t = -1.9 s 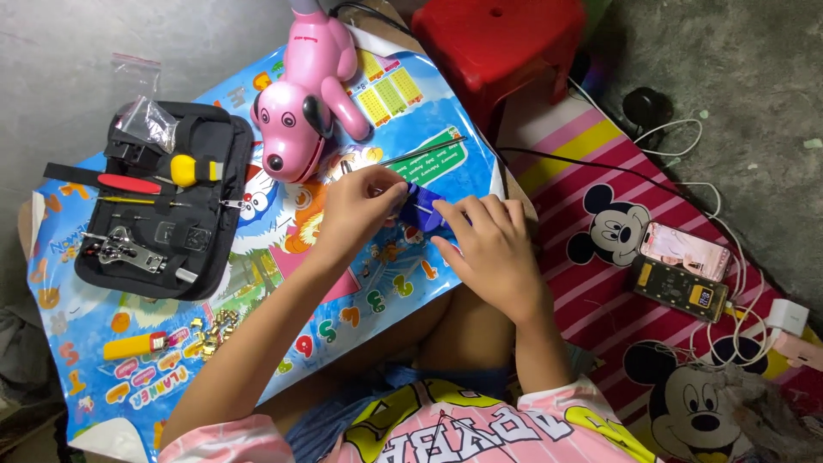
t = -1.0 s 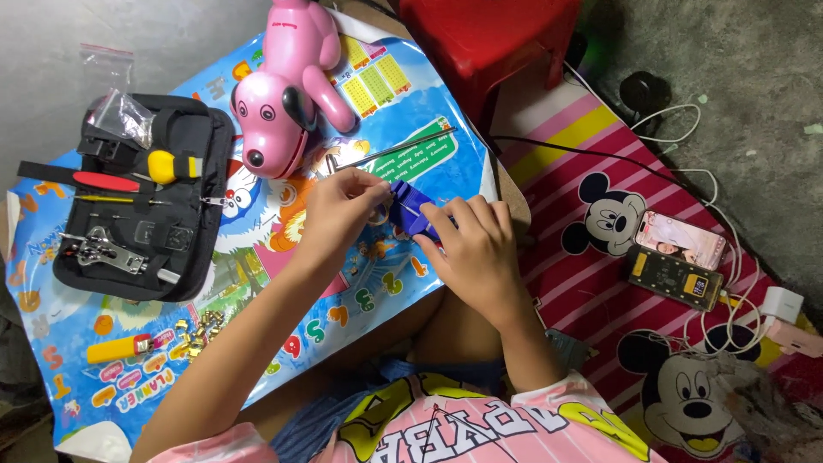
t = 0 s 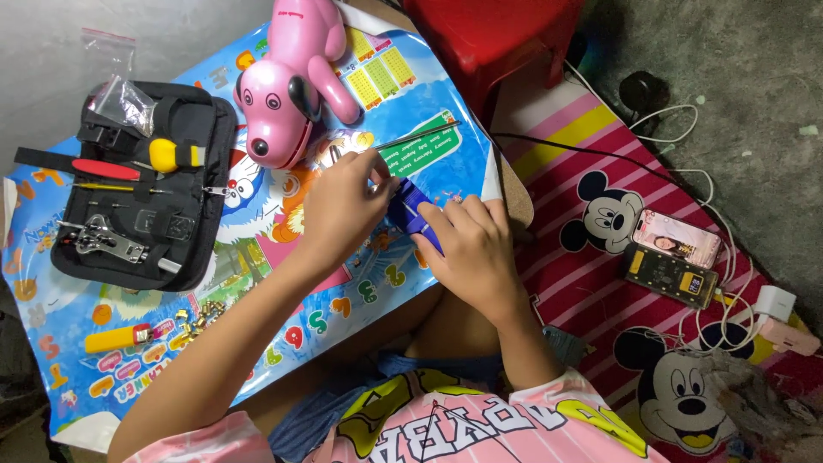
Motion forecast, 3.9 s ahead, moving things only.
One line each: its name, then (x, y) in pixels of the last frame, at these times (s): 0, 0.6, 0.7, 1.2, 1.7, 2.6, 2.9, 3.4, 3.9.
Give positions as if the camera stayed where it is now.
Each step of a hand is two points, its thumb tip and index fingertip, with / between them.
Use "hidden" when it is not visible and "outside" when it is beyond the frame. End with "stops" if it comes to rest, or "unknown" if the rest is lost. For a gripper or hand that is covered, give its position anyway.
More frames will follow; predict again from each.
blue watch link remover tool: (411, 211) (415, 205) (415, 205) (417, 213) (415, 215) (412, 228) stops
left hand: (395, 180)/(386, 179) (396, 189)/(392, 180) (395, 188)/(392, 178) (393, 187)/(396, 173) (392, 186)/(395, 172) (389, 193)/(395, 180) stops
right hand: (417, 233)/(420, 208) (426, 227)/(419, 207) (425, 228)/(418, 208) (425, 241)/(436, 218) (433, 243)/(447, 229) (428, 268)/(437, 235) (434, 258)/(433, 242) (430, 263)/(434, 237) (431, 267)/(442, 246)

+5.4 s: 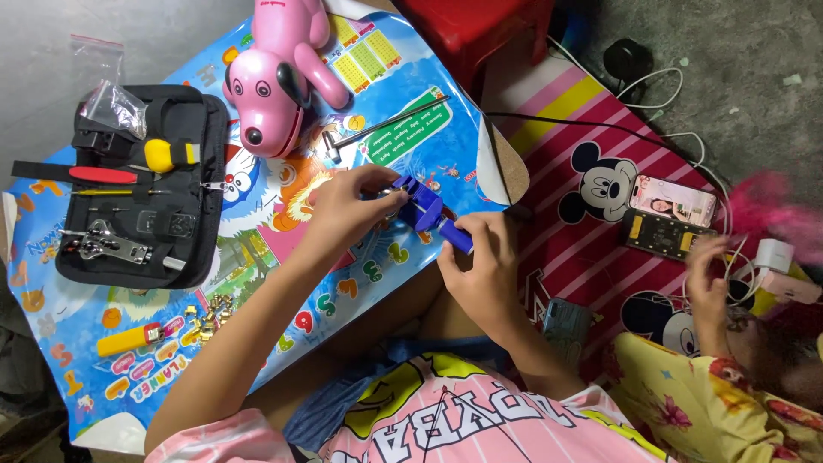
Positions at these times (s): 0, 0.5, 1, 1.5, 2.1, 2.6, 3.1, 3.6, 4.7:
gold watch case: (383, 193) (379, 195) (383, 207) (384, 205) (382, 212) (385, 211) (391, 211) (392, 217) (391, 223)
left hand: (410, 197)/(401, 178) (407, 190)/(394, 173) (405, 202)/(397, 178) (410, 198)/(397, 181) (400, 207)/(391, 199) (400, 206)/(395, 196) (407, 208)/(402, 199) (399, 212)/(400, 204) (399, 226)/(395, 216)
right hand: (448, 238)/(454, 227) (451, 241)/(453, 240) (447, 244)/(445, 232) (437, 243)/(447, 226) (427, 249)/(434, 225) (429, 261)/(478, 217) (442, 246)/(447, 234) (428, 257)/(447, 231) (440, 255)/(441, 243)

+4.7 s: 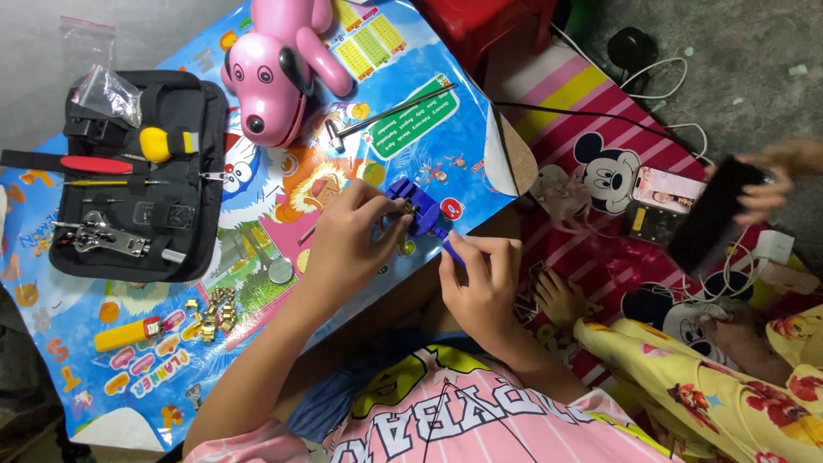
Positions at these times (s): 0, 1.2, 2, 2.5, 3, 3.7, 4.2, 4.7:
gold watch case: (396, 215) (402, 212) (404, 210) (405, 213) (404, 215) (402, 217) (382, 218) (373, 210)
left hand: (404, 217)/(401, 207) (399, 214)/(404, 204) (402, 212)/(405, 207) (404, 213)/(406, 207) (405, 214)/(408, 206) (408, 223)/(404, 206) (396, 220)/(392, 200) (390, 216)/(374, 188)
right hand: (447, 247)/(449, 235) (443, 255)/(450, 240) (439, 262)/(457, 248) (439, 261)/(454, 253) (441, 269)/(451, 255) (451, 268)/(455, 254) (436, 265)/(448, 252) (431, 267)/(444, 248)

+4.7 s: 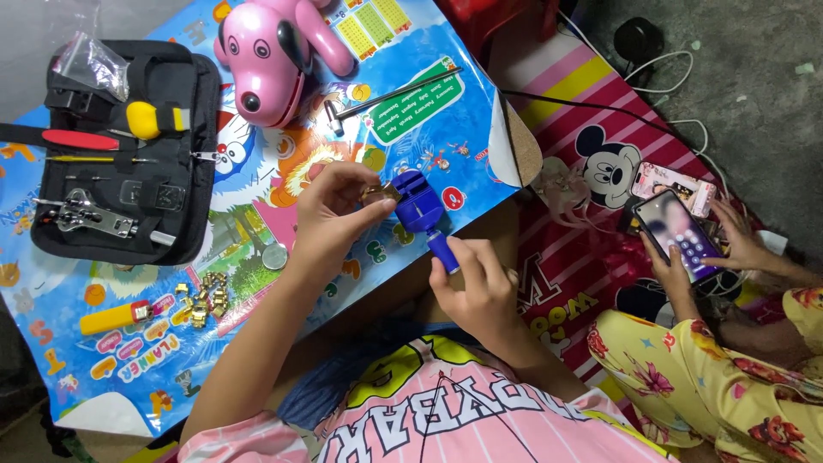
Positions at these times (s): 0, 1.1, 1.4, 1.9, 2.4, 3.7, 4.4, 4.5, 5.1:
blue watch link remover tool: (419, 208) (410, 227) (411, 228) (412, 227) (433, 203) (422, 153) stops
gold watch case: (374, 197) hidden hidden hidden hidden (330, 434) (279, 414) (261, 408) (176, 281)
left hand: (392, 203)/(376, 174) (364, 230)/(397, 190) (365, 231)/(397, 196) (368, 231)/(401, 199) (363, 219)/(396, 180) (347, 435)/(331, 415) (294, 425)/(286, 386) (273, 419)/(266, 389) (146, 303)/(146, 268)
right hand: (433, 257)/(447, 238) (436, 267)/(461, 238) (464, 259)/(464, 236) (437, 258)/(450, 237) (443, 242)/(459, 223) (336, 433)/(339, 427) (282, 397)/(280, 396) (266, 386)/(262, 376) (205, 255)/(201, 259)

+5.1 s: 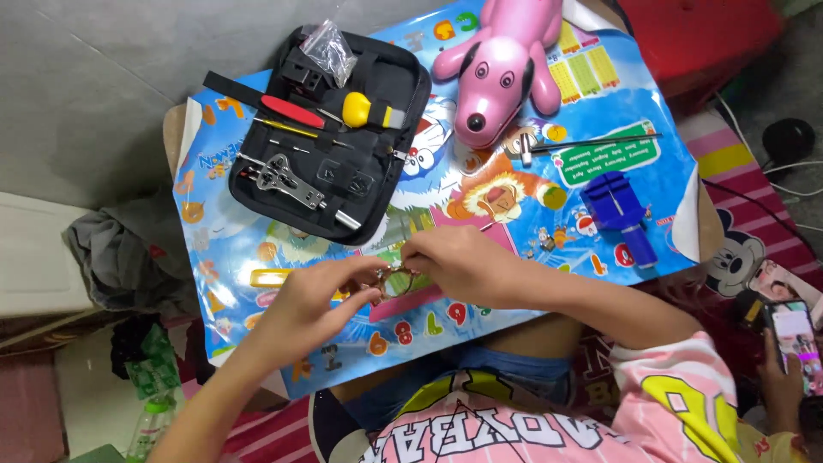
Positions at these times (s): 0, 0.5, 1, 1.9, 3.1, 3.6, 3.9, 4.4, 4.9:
gold watch case: (396, 279) (395, 220) (390, 232) (407, 246) (417, 235) (411, 247) stops
left hand: (373, 293)/(387, 263) (375, 230)/(381, 207) (378, 249)/(380, 224) (391, 253)/(394, 225) (412, 260)/(420, 241) (357, 290)/(370, 285) (362, 287)/(376, 268) (369, 279)/(377, 261) (370, 289)/(371, 273)
right hand: (414, 259)/(408, 261) (415, 206)/(401, 205) (419, 221)/(397, 216) (437, 236)/(431, 245) (486, 248)/(445, 227) (456, 246)/(420, 229) (457, 248)/(420, 224) (486, 270)/(466, 232) (477, 279)/(460, 242)

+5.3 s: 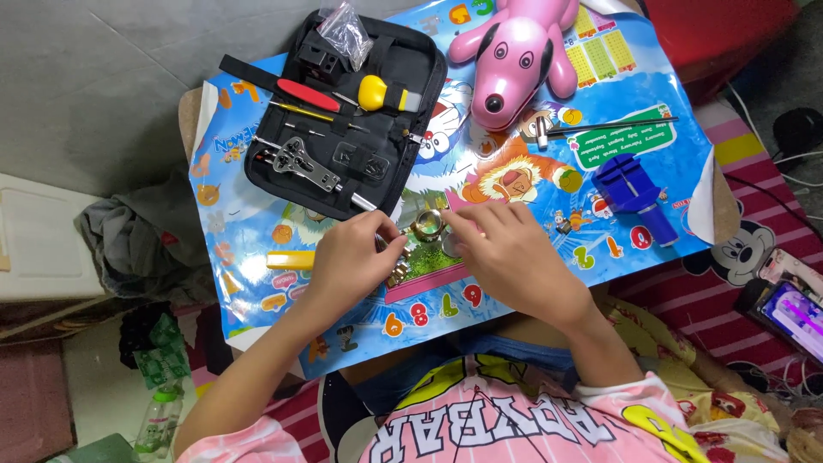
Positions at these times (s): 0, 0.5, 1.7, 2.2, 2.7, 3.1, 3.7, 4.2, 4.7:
left hand: (401, 242)/(396, 241) (397, 236)/(399, 230) (406, 225)/(413, 221) (378, 249)/(385, 241) (387, 253)/(401, 234) (383, 261)/(396, 247) (413, 253)/(402, 249) (399, 249)/(393, 246) (396, 234)/(396, 228)
right hand: (459, 246)/(443, 220) (434, 236)/(426, 219) (430, 233)/(425, 215) (426, 239)/(423, 211) (422, 242)/(422, 219) (447, 245)/(439, 222) (474, 269)/(449, 266) (459, 233)/(442, 225) (440, 239)/(427, 221)

